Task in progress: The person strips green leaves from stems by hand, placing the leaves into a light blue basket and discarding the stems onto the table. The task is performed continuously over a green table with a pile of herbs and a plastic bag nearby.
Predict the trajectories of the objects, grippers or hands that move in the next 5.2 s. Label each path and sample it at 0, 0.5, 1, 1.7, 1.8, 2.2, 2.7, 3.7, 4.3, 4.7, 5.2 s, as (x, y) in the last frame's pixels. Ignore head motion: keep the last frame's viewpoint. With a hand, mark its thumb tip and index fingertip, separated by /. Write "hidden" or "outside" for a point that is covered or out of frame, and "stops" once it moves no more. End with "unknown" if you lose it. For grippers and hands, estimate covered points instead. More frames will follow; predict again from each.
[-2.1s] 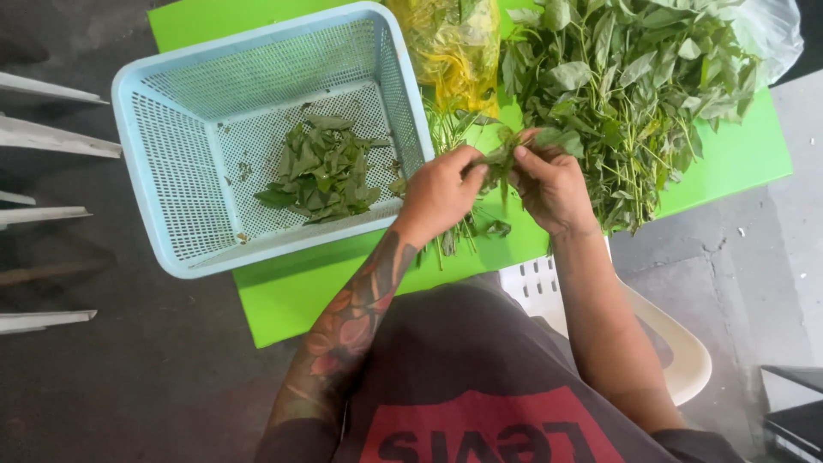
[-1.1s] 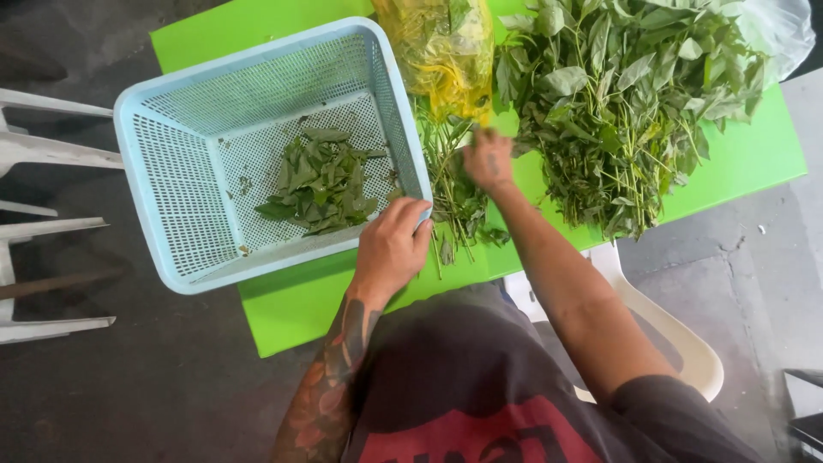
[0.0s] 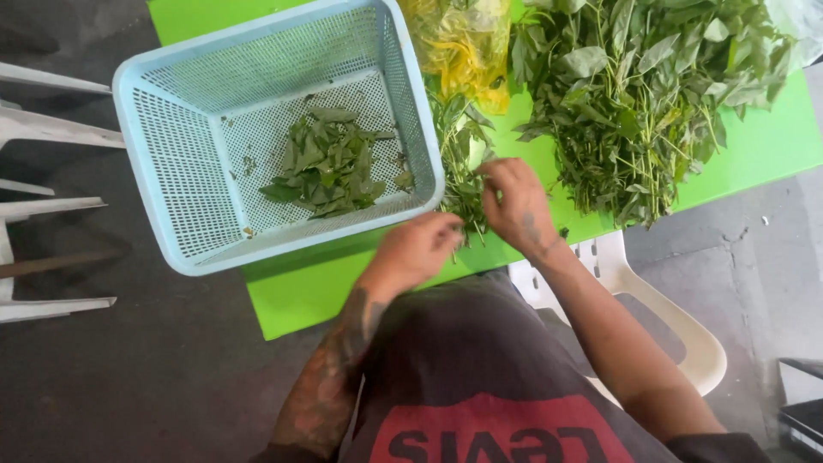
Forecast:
long leafy green stem: hidden hidden (665, 130) (722, 93) (724, 95) (723, 102) (530, 78) (439, 59) (407, 52) (428, 66) (433, 71)
left hand: (455, 236)/(458, 221) (394, 228)/(380, 218) (394, 226)/(382, 216) (398, 226)/(379, 211) (398, 226)/(381, 211) (399, 213)/(389, 194) (486, 127)/(490, 116) (460, 75)/(471, 73) (424, 65)/(436, 66) (452, 85)/(462, 84) (452, 97)/(463, 85)
right hand: (486, 183)/(474, 173) (576, 146)/(585, 142) (626, 154)/(636, 155) (767, 117)/(747, 119) (808, 120)/(790, 119) (766, 137)/(763, 139) (573, 149)/(561, 147) (531, 171)/(530, 172) (562, 159)/(568, 142) (507, 131)/(502, 122) (487, 148)/(494, 162)

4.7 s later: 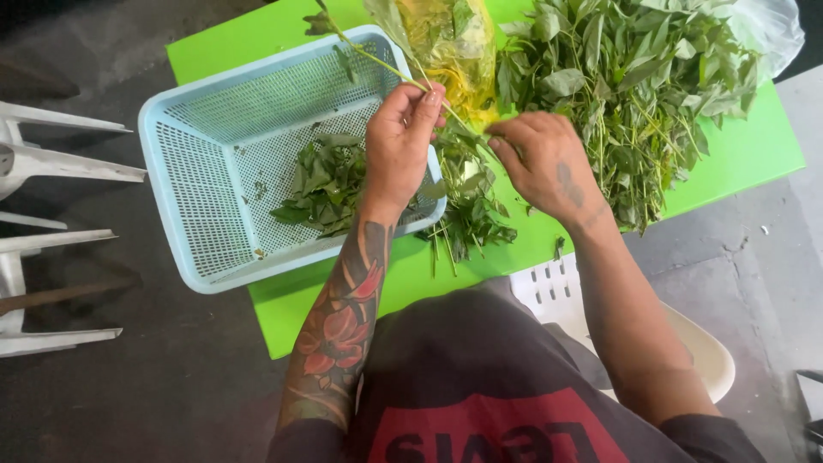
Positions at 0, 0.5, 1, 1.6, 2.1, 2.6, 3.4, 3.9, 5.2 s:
long leafy green stem: (414, 85) (419, 90) (444, 86) (466, 82) (447, 84) (410, 96) (396, 137) (418, 121) (422, 141)
left hand: (435, 99)/(444, 98) (437, 110)/(446, 100) (441, 153)/(455, 142) (452, 168)/(441, 160) (439, 180)/(447, 179) (447, 156)/(465, 157) (451, 180)/(459, 173) (365, 167)/(379, 178) (286, 135)/(297, 134)
right hand: (489, 140)/(485, 132) (473, 158)/(481, 170) (477, 142)/(477, 154) (474, 130)/(476, 139) (464, 138)/(465, 145) (438, 158)/(439, 157) (453, 180)/(461, 182) (472, 170)/(478, 178) (500, 187)/(514, 197)

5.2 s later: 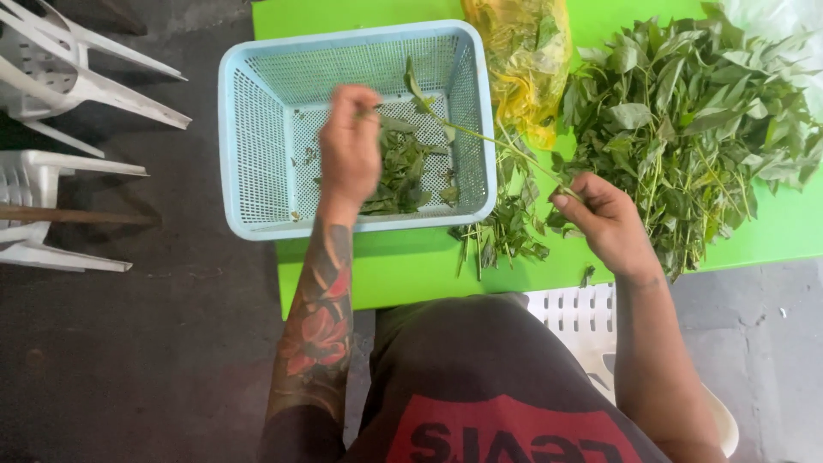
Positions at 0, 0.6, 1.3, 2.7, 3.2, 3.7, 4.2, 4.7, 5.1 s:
long leafy green stem: (491, 140) (499, 158) (503, 151) hidden hidden hidden hidden hidden hidden
leafy green stem: hidden hidden hidden hidden (735, 129) (748, 91) (559, 135) (508, 164) (471, 150)
left hand: (371, 105)/(380, 106) (432, 138)/(435, 136) (364, 110)/(383, 109) (386, 161)/(376, 163) (394, 164)/(399, 156) (426, 153)/(432, 147) (518, 156)/(545, 134) (517, 189)/(528, 190) (461, 181)/(462, 184)
right hand: (558, 199)/(570, 211) (569, 205)/(573, 215) (554, 199)/(559, 207) (556, 208)/(551, 203) (706, 158)/(704, 158) (747, 175)/(728, 175) (620, 221)/(603, 207) (534, 180)/(529, 200) (510, 193)/(504, 205)

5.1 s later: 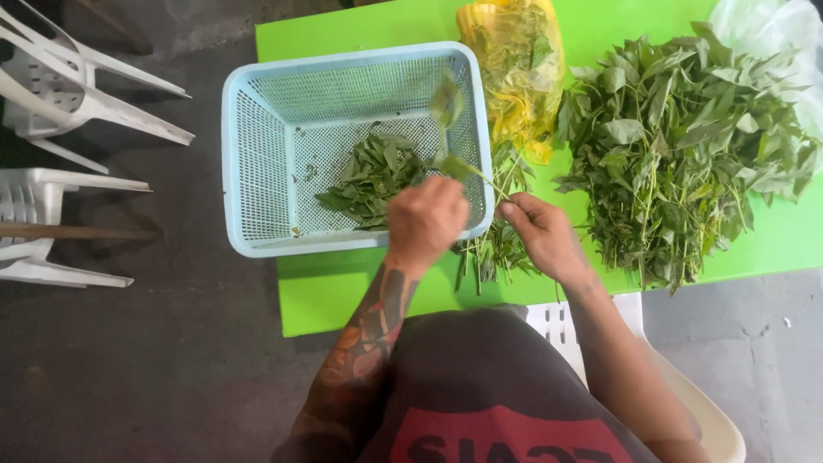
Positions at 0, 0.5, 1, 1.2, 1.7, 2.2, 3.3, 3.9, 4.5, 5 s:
leafy green stem: (465, 167) (471, 168) (474, 175) (474, 183) (471, 180) (471, 167) (477, 174) (494, 180) hidden hidden
left hand: (457, 197)/(457, 200) (447, 189)/(435, 167) (469, 184)/(473, 175) (463, 181)/(468, 180) (484, 184)/(474, 194) (413, 165)/(421, 162) (397, 166)/(406, 167) (455, 179)/(451, 175) (356, 142)/(368, 144) (368, 182)/(379, 172)
right hand: (505, 208)/(499, 220) (513, 205)/(498, 218) (503, 216)/(495, 231) (502, 217)/(494, 230) (491, 199)/(493, 198) (521, 186)/(516, 186) (528, 185)/(521, 193) (535, 193)/(529, 198) (609, 156)/(601, 156) (635, 191)/(650, 194)

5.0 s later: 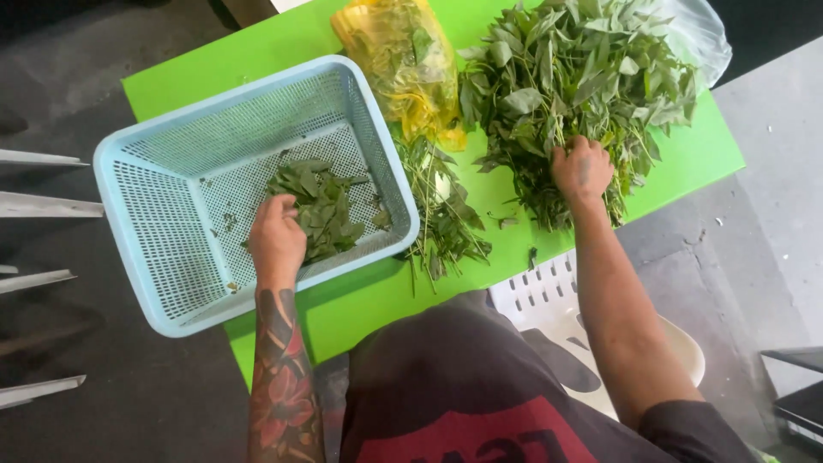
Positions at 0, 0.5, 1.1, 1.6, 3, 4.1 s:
leafy green stem: (579, 122) (590, 72) (491, 143) (443, 199) (386, 200) (433, 185)
left hand: (287, 217)/(296, 203) (315, 212)/(317, 198) (456, 185)/(472, 177) (400, 211)/(401, 216) (341, 194)/(349, 199) (353, 201)/(358, 199)
right hand: (554, 150)/(568, 149) (619, 105)/(615, 98) (538, 175)/(533, 173) (495, 197)/(489, 193) (427, 205)/(418, 211) (443, 216)/(434, 195)

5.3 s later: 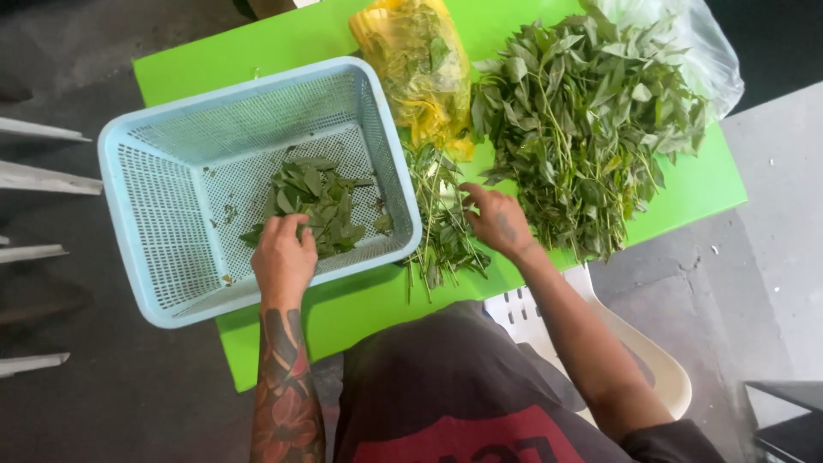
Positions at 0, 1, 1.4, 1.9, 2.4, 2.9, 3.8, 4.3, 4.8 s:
thick leafy green stalk: hidden (627, 84) (621, 88) (515, 164) stops
leafy green sprig: hidden hidden hidden (589, 179) (593, 153) (654, 106) (470, 145) (469, 138) (427, 149)
left hand: (308, 232)/(307, 221) (314, 233)/(305, 227) (330, 229)/(320, 224) (322, 239)/(315, 222) (390, 249)/(377, 250) (386, 223)/(383, 217) (479, 195)/(475, 200) (469, 204)/(469, 205) (426, 182)/(416, 188)
right hand: (469, 216)/(462, 195) (618, 119)/(612, 117) (591, 105)/(594, 99) (550, 208)/(567, 206) (601, 187)/(601, 188) (665, 156)/(665, 162) (499, 233)/(507, 225) (473, 160)/(462, 159) (451, 180)/(452, 193)

